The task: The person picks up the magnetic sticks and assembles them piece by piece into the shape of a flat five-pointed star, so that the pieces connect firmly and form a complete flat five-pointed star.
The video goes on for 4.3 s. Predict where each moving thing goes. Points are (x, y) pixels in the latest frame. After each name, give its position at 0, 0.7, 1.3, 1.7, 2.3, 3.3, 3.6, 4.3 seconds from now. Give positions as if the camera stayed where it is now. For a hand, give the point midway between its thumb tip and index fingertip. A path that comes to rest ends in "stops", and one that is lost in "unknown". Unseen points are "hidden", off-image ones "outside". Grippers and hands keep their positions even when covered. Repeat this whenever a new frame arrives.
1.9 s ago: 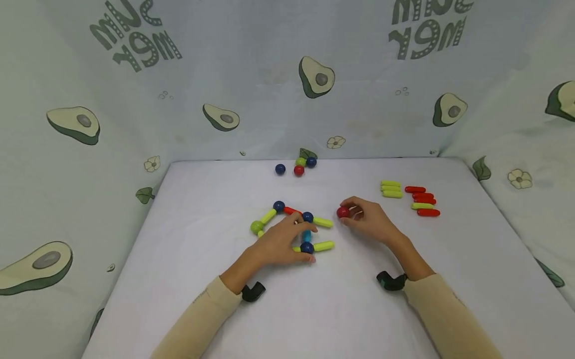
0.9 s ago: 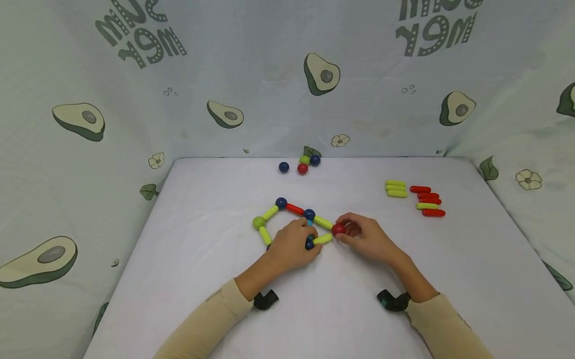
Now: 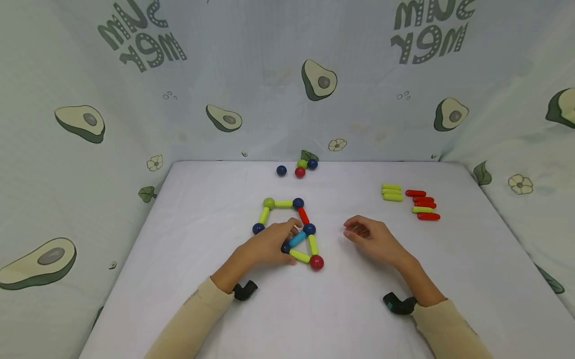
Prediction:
red magnetic ball: (316, 262) (289, 272) (282, 272) (286, 270) (287, 270) (293, 277) stops
red magnetic stick: (429, 216) (428, 216) (407, 223) (348, 230) (319, 239) (317, 241) stops
yellow-green magnetic stick: (393, 197) (393, 197) (393, 197) (393, 197) (393, 197) (392, 198) (393, 205) (333, 218)
left hand: (311, 247) (310, 243) (312, 243) (310, 238) (314, 236) (318, 244) stops
right hand: (356, 232) (443, 219) (422, 227) (361, 233) (331, 242) (406, 200) (405, 207) (342, 220)

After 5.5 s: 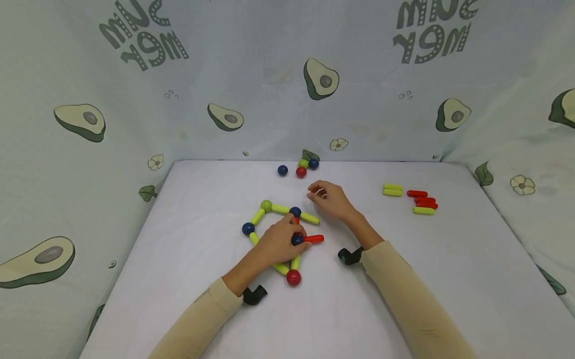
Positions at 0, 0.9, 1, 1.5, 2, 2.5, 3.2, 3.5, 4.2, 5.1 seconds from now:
magnetic stick-and-ball star frame: (274, 236) (274, 236) (274, 236) (274, 236) (274, 235) (274, 236) (275, 236) (276, 236) (285, 230) (288, 232)
red magnetic ball: (293, 277) (293, 277) (293, 277) (293, 277) (293, 277) (293, 277) (293, 277) (293, 277) (264, 270) (244, 237)
red magnetic stick: (314, 238) (314, 238) (314, 238) (314, 238) (313, 239) (314, 238) (312, 235) (311, 234) (308, 247) (287, 264)
yellow-green magnetic stick: (310, 218) (310, 218) (310, 218) (310, 218) (310, 218) (310, 218) (310, 218) (309, 220) (316, 234) (302, 258)
red magnetic ball: (301, 173) (307, 177) (309, 178) (327, 194) (333, 222) (328, 228) (324, 224) (324, 226) (324, 248) (293, 274)
right hand: (319, 193) (316, 176) (319, 177) (335, 195) (345, 224) (338, 231) (334, 225) (335, 228) (335, 245) (434, 214)

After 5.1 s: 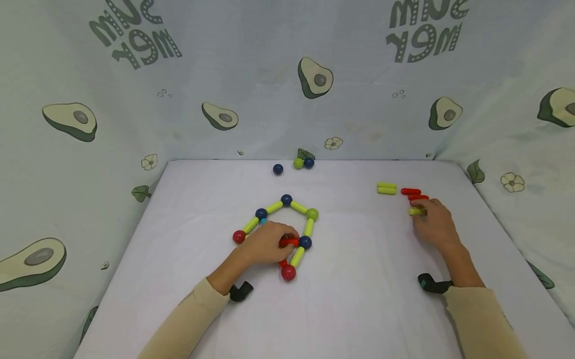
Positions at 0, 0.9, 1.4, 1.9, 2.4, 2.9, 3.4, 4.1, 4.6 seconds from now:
yellow-green magnetic stick: (417, 211) (346, 231) (321, 242) (324, 241) (320, 236) stops
red magnetic stick: (420, 203) (420, 203) (420, 203) (420, 203) (419, 203) (423, 210) (373, 212) (318, 215) (319, 217)
left hand: (305, 245) (311, 242) (313, 240) (324, 244) (320, 239) stops
right hand: (427, 211) (355, 233) (328, 245) (373, 215) (432, 205) (440, 212) (387, 215) (329, 217) (327, 182)

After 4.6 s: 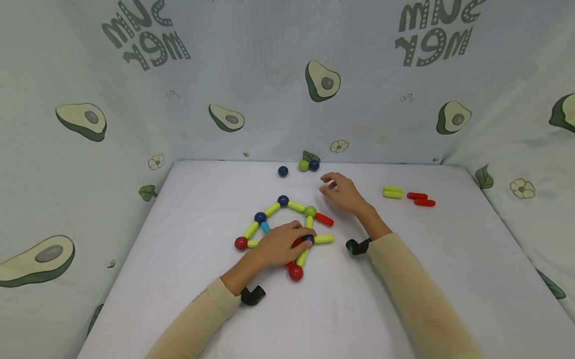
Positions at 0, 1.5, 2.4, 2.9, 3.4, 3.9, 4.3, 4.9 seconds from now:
red magnetic ball: (241, 243) (241, 243) (241, 243) (241, 243) (237, 242) (249, 205) (264, 193) (265, 194)
red magnetic stick: (290, 264) (290, 264) hidden hidden (285, 266) (271, 245) (260, 229) (260, 230)
red magnetic ball: (296, 272) (296, 272) (296, 272) (296, 272) (289, 276) (266, 256) (249, 241) (249, 242)
yellow-green magnetic stick: (324, 238) (324, 238) (323, 241) (321, 237) (320, 240) (306, 258) (297, 263) (296, 267)
red magnetic stick: (324, 219) (324, 219) (324, 219) (324, 219) (323, 225) (320, 249) (311, 256) (310, 260)
dark blue magnetic ball: (314, 166) (345, 206) (338, 228) (337, 232) (336, 235) (322, 266) (305, 272) (303, 277)
right hand: (333, 184) (352, 207) (347, 230) (346, 233) (345, 237) (366, 228) (417, 207) (441, 214)

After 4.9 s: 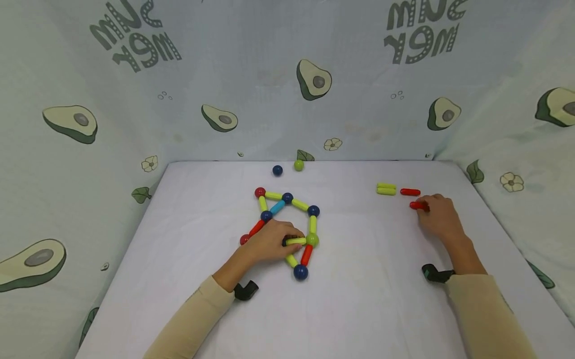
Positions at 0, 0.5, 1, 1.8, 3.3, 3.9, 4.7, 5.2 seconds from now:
red magnetic stick: (419, 205) (375, 216) (335, 233) (327, 239) stops
red magnetic stick: (411, 191) (411, 191) (411, 191) (411, 191) (350, 212) (329, 216) (324, 219) (324, 219)
left hand: (314, 245) (314, 245) (314, 246) (321, 241) (322, 243) (324, 242) (328, 246) (328, 246)
right hand: (432, 207) (386, 219) (343, 236) (373, 214) (361, 214) (335, 219) (317, 175) (310, 173)

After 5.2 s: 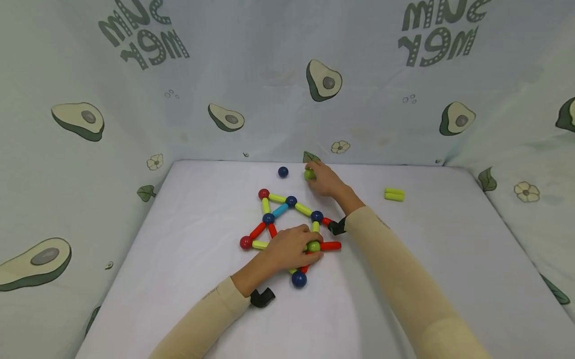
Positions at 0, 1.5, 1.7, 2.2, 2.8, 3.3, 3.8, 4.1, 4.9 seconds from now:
red magnetic ball: (263, 193) (263, 193) (263, 193) (264, 194) (282, 190) (297, 191) (298, 185) stops
red magnetic stick: (257, 230) (257, 230) (257, 230) (255, 230) (257, 219) (265, 212) (267, 206) stops
yellow-green magnetic stick: (260, 245) (260, 245) (260, 245) (260, 244) (253, 233) (257, 224) (260, 218) stops
red magnetic ball: (246, 242) (246, 242) (246, 242) (243, 240) (243, 224) (249, 213) (252, 208) stops
red magnetic stick: (305, 268) (305, 268) (304, 269) (301, 270) (283, 273) hidden hidden hidden hidden
dark blue magnetic ball: (298, 279) (298, 279) (298, 279) (293, 280) (266, 279) hidden hidden hidden hidden
red magnetic stick: (331, 246) (331, 244) (330, 241) (327, 245) (314, 262) (306, 270) (309, 260) stops
red magnetic stick: (328, 222) (328, 222) (328, 222) (328, 229) (325, 249) (320, 260) (323, 250) stops
green magnetic ball: (309, 175) (346, 230) (345, 233) (342, 240) (331, 267) (320, 280) (325, 269) stops
yellow-green magnetic stick: (394, 196) (394, 196) (394, 196) (394, 196) (394, 196) (393, 199) (385, 210) (356, 221) (338, 232)
left hand: (334, 252) (338, 248) (337, 247) (327, 233) (321, 249) (315, 254) (318, 245) stops
right hand: (317, 175) (355, 231) (355, 233) (352, 240) (391, 208) (407, 204) (396, 212) (365, 224) (369, 210)

